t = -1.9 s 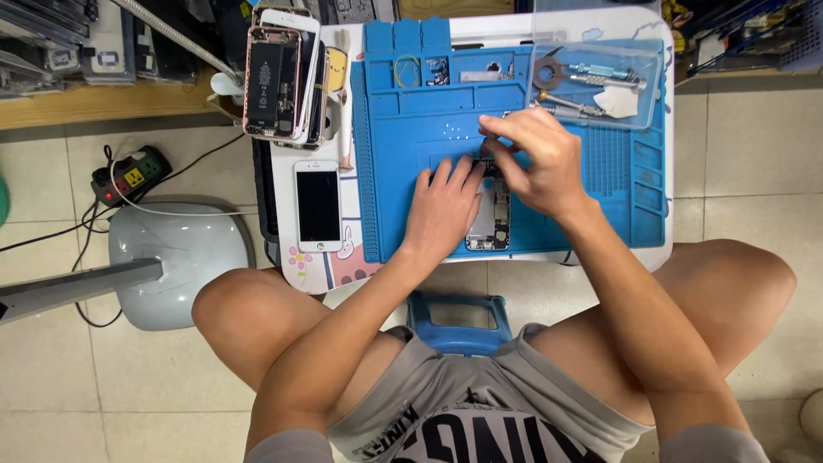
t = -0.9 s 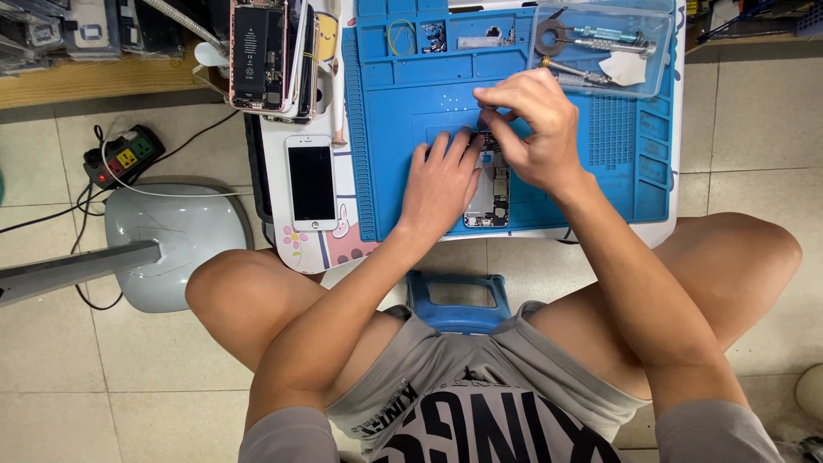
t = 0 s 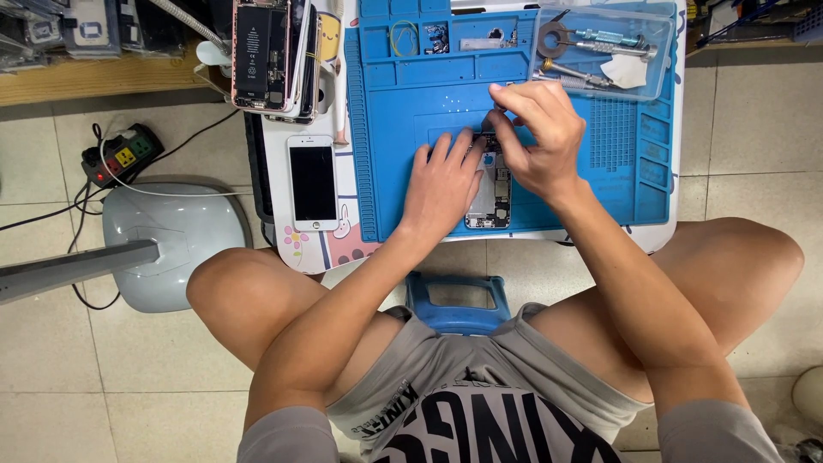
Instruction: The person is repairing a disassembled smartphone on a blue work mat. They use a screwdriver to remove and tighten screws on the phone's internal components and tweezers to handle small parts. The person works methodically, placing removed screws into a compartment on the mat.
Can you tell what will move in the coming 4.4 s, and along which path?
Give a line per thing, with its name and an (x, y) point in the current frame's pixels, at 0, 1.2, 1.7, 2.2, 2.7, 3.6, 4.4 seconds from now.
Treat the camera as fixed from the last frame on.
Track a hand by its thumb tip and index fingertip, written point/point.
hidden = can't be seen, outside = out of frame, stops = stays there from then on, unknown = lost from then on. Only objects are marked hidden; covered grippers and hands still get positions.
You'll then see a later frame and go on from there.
silver precision screwdriver: (496, 108) (542, 77) (575, 87) (565, 86) (612, 49) (594, 67) (594, 67)
curved metal tweezers: hidden hidden (567, 161) (567, 161) (567, 161) (552, 178) (534, 85)
left hand: (479, 170)/(482, 139) (479, 168)/(479, 137) (480, 171)/(479, 141) (479, 171)/(482, 143) (481, 172)/(479, 144) (442, 147)/(428, 108) (331, 84)/(198, 47)
right hand: (494, 105)/(491, 93) (524, 97)/(547, 47) (554, 107)/(579, 69) (544, 109)/(564, 74) (607, 54)/(611, 38) (555, 143)/(551, 128) (528, 81)/(531, 80)

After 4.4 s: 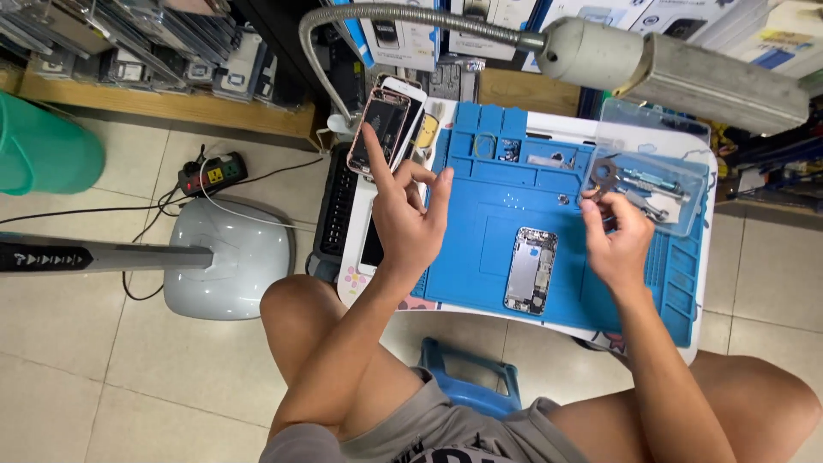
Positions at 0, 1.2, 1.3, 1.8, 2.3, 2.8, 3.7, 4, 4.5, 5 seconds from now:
curved metal tweezers: (604, 212) (568, 212) (566, 210) (558, 203) (564, 208) (559, 208) (604, 239) (602, 247) (629, 235) (610, 270)
left hand: (443, 172)/(362, 129) (458, 168)/(403, 148) (462, 170)/(413, 146) (500, 213)/(491, 192) (483, 242)/(481, 225) (484, 240)/(482, 224) (531, 221)/(533, 222) (531, 227)/(535, 229) (529, 220)/(531, 221) (535, 233)/(539, 230)
right hand: (584, 200)/(586, 199) (544, 210)/(541, 207) (543, 210)/(540, 208) (539, 206)/(536, 201) (539, 206)/(536, 201) (540, 206)/(537, 202) (569, 230)/(562, 229) (566, 237)/(560, 237) (589, 232)/(588, 224) (567, 245)/(564, 245)

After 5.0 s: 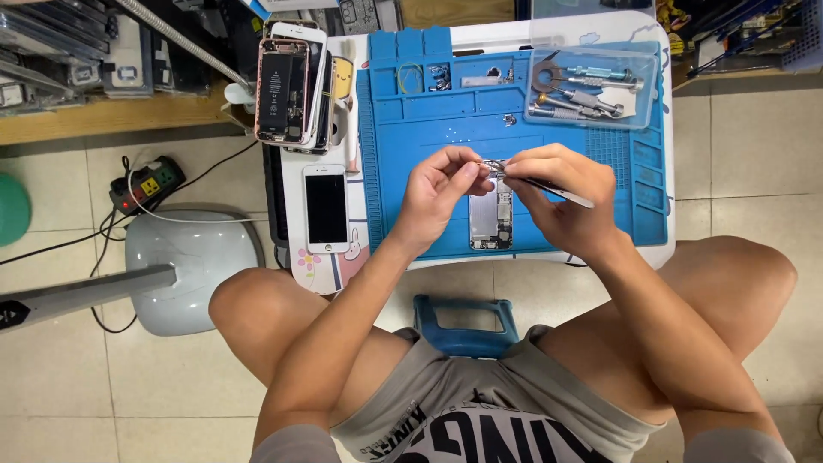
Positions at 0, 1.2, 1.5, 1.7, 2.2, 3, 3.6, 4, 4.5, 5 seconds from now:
silver precision screwdriver: (586, 100) (586, 100) (586, 100) (586, 100) (586, 100) (586, 100) (586, 97) (589, 99) (558, 135) (541, 134)
curved metal tweezers: (550, 189) (536, 151) (519, 157) (511, 157) (505, 158) (535, 162) stops
left hand: (475, 166)/(481, 161) (486, 178)/(481, 153) (476, 204)/(471, 173) stops
right hand: (507, 171)/(502, 171) (513, 165)/(509, 165) (509, 165)/(502, 163) (505, 163)/(497, 162) (498, 166)/(494, 164) (556, 160)/(546, 159) (603, 98)/(601, 96) (592, 103)/(603, 99) (540, 136)/(540, 134) (518, 138)/(522, 133)

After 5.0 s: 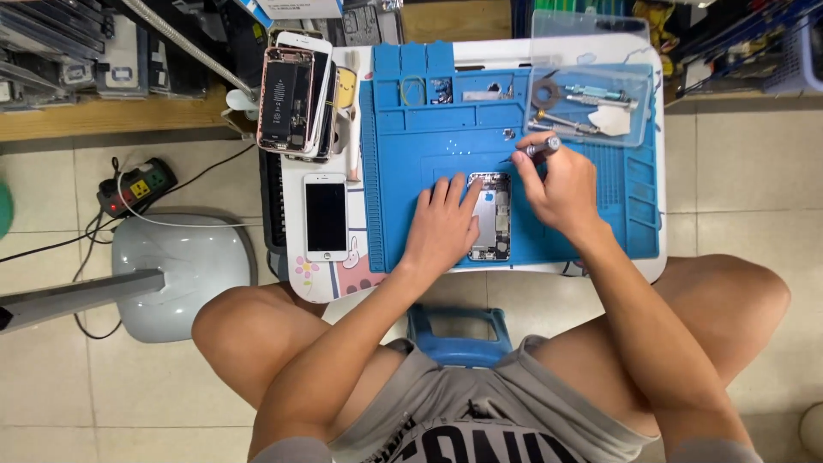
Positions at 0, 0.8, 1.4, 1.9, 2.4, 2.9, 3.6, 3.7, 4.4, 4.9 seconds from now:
silver precision screwdriver: (540, 149) (510, 160) (507, 160) (507, 158) (501, 161) (500, 165) (483, 167) (481, 166) (483, 159) (480, 158)
right hand: (519, 153)/(523, 148) (492, 166)/(492, 158) (493, 165)/(492, 157) (492, 164)/(491, 158) (489, 170)/(489, 161) (485, 171)/(487, 163) (483, 159)/(484, 154) (484, 157)/(483, 149) (490, 151)/(486, 147) (483, 153)/(482, 149)

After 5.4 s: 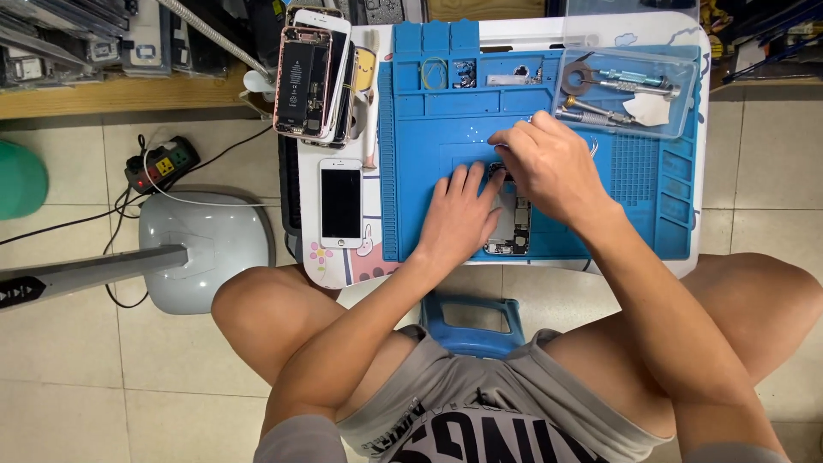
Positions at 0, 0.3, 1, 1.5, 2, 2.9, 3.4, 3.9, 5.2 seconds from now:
silver precision screwdriver: (499, 150) (500, 150) (656, 104) (618, 110) stops
left hand: (498, 210)/(501, 174) (498, 210)/(501, 173) (502, 208)/(501, 170) (503, 209)/(503, 177) (502, 214)/(498, 174) (505, 213)/(498, 176) (420, 257)/(420, 237) (306, 280)/(288, 264) (283, 202)/(284, 204)
right hand: (502, 143)/(498, 140) (499, 144)/(496, 138) (642, 85)/(638, 86) (626, 119)/(628, 105) (757, 303)/(783, 272) (727, 375)/outside outside (768, 297)/(743, 294) (751, 226)/(751, 245)

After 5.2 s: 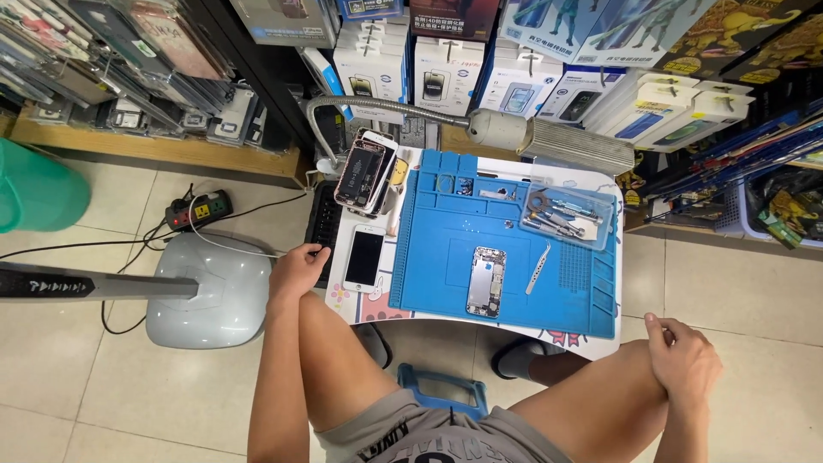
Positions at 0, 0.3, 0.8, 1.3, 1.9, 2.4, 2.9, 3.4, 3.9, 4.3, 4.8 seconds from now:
curved metal tweezers: (538, 269) (538, 269) (538, 269) (538, 269) (538, 269) (538, 269) (538, 269) (536, 276) (542, 290) (545, 282) (543, 276)
left hand: (326, 248)/(322, 251) (328, 249)/(323, 252) (357, 259)/(359, 252) (494, 339)/(501, 333) (479, 360)/(484, 358) (478, 362)/(481, 360) (469, 292)/(466, 295) (472, 248)/(476, 250) (466, 271)/(470, 272) (464, 272)/(468, 272) (472, 272)/(475, 270)
right hand: (652, 319)/(655, 334) (656, 322)/(656, 332) (638, 323)/(645, 303) (531, 363)/(516, 326) (495, 385)/(488, 352) (497, 381)/(486, 349) (538, 305)/(535, 291) (537, 269)/(540, 263) (541, 280)/(541, 279) (536, 276)/(539, 265) (541, 266)/(534, 258)

